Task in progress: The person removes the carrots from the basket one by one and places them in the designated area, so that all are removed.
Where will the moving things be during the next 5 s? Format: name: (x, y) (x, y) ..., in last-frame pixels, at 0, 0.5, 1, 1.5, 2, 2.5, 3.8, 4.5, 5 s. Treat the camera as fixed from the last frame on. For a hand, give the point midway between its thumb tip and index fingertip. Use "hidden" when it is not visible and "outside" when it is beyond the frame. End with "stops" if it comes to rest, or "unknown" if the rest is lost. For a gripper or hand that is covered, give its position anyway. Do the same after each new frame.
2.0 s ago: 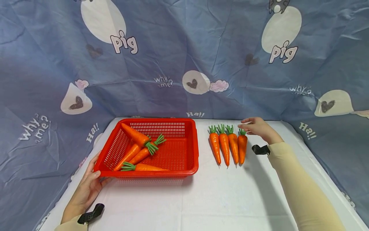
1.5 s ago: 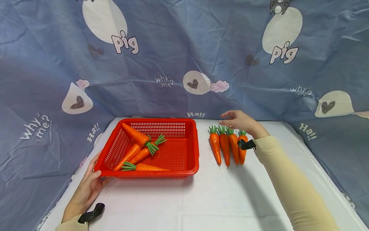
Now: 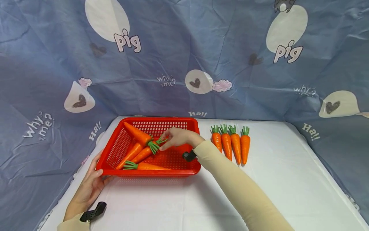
orange toy carrot with green top: (147, 167) (147, 167) (147, 167) (147, 167) (148, 167) (148, 167) (154, 156) (163, 147) (174, 142)
right hand: (157, 146) (149, 155) (151, 164) (152, 168) (154, 169) (153, 168) (156, 159) (164, 151) (174, 148)

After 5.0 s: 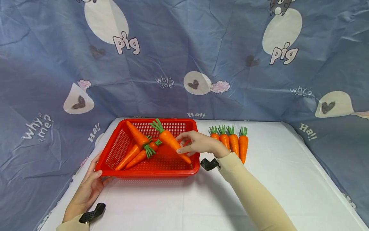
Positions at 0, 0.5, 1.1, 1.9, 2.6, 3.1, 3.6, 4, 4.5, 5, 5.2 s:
orange toy carrot with green top: (173, 142) (182, 140) (192, 142) (204, 150) (211, 162) (216, 169) (219, 176) (223, 179) (226, 187) (227, 190) (226, 190)
right hand: (172, 148) (181, 145) (190, 148) (202, 155) (210, 167) (214, 173) (217, 180) (220, 183) (223, 191) (225, 195) (224, 195)

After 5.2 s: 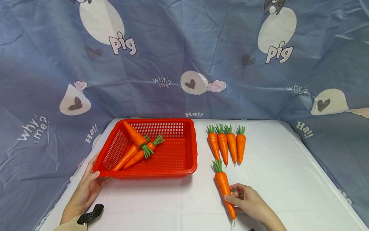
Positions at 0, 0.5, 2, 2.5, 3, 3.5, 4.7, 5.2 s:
orange toy carrot with green top: (224, 189) (223, 187) (221, 188) (214, 183) stops
right hand: (222, 194) (221, 192) (221, 191) (222, 189) (224, 180) (221, 170) (180, 145) (165, 140)

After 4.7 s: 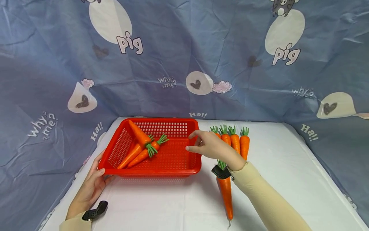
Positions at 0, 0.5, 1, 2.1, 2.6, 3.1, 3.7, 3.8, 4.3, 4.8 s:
orange toy carrot with green top: (141, 136) (141, 136) (141, 136) (141, 135) (141, 137) (141, 140) (141, 140) (141, 140) (145, 144) (149, 148)
orange toy carrot with green top: (144, 154) (144, 154) (144, 154) (144, 154) (144, 154) (144, 159) (146, 159) (145, 159) (147, 161) (157, 164)
right hand: (184, 145) (170, 139) (156, 140) (143, 141) (142, 146) (141, 150) (137, 142) (137, 142) (142, 137) (146, 142)

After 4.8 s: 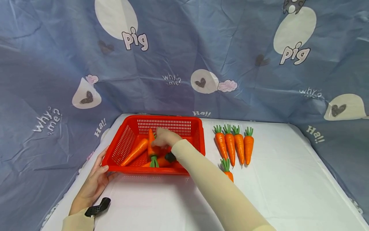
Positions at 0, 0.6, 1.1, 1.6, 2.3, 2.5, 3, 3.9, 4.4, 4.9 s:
orange toy carrot with green top: (152, 146) (151, 145) (151, 146) (154, 147) (158, 147) (159, 147) (159, 149) (160, 143) (166, 135) (179, 131)
right hand: (150, 139) (148, 143) (147, 146) (150, 147) (156, 147) (157, 148) (157, 148) (158, 144) (164, 137) (174, 134)

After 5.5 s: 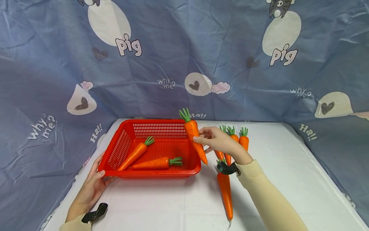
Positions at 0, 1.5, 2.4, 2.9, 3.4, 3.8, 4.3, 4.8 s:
orange toy carrot with green top: (195, 137) (239, 159) (244, 184) (241, 190) (238, 191) stops
right hand: (192, 140) (235, 161) (240, 186) (237, 191) (234, 191) (233, 193) (232, 190) (233, 189)

